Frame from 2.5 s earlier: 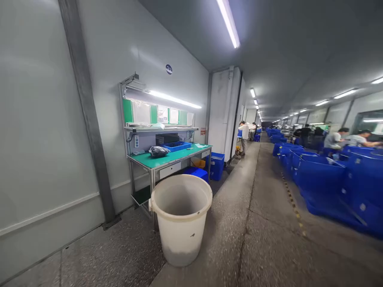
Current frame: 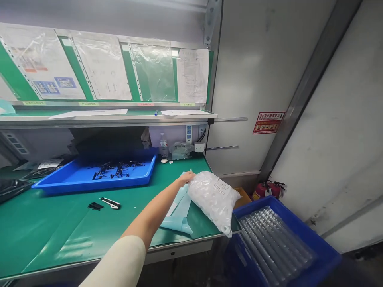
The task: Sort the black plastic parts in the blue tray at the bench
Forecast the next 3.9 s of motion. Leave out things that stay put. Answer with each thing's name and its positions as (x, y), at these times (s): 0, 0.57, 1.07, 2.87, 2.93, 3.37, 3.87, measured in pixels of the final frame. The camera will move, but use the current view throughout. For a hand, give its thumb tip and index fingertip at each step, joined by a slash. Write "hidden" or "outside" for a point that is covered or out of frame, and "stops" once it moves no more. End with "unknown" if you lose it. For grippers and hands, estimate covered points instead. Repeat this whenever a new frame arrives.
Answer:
nearly empty clear plastic bag: hidden hidden (92, 206) (196, 173) (197, 171) (205, 157) (200, 172)
clear bag of black parts: hidden hidden (78, 230) (31, 202) stops
light blue label backing strip: (178, 211) (178, 211) (178, 211) (178, 211) (178, 211) (183, 204) (167, 199)
white printed label: hidden (167, 204) (167, 204) (167, 204) (167, 204) (172, 220) (152, 225)

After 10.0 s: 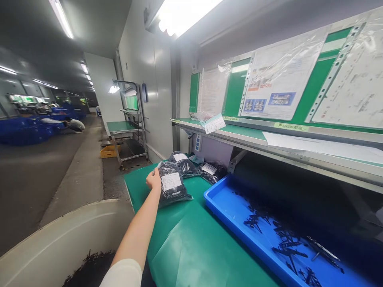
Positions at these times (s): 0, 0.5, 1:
white printed label: (171, 181) (165, 172) hidden

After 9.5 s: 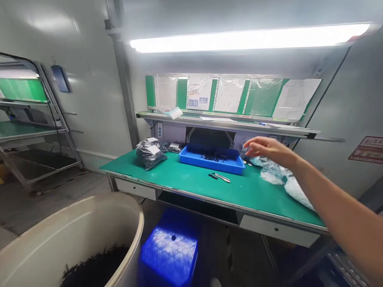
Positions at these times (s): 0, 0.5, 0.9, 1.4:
right hand: (248, 143)/(243, 146) (225, 171)/(223, 158) (218, 177)/(210, 162) (212, 170)/(210, 164)

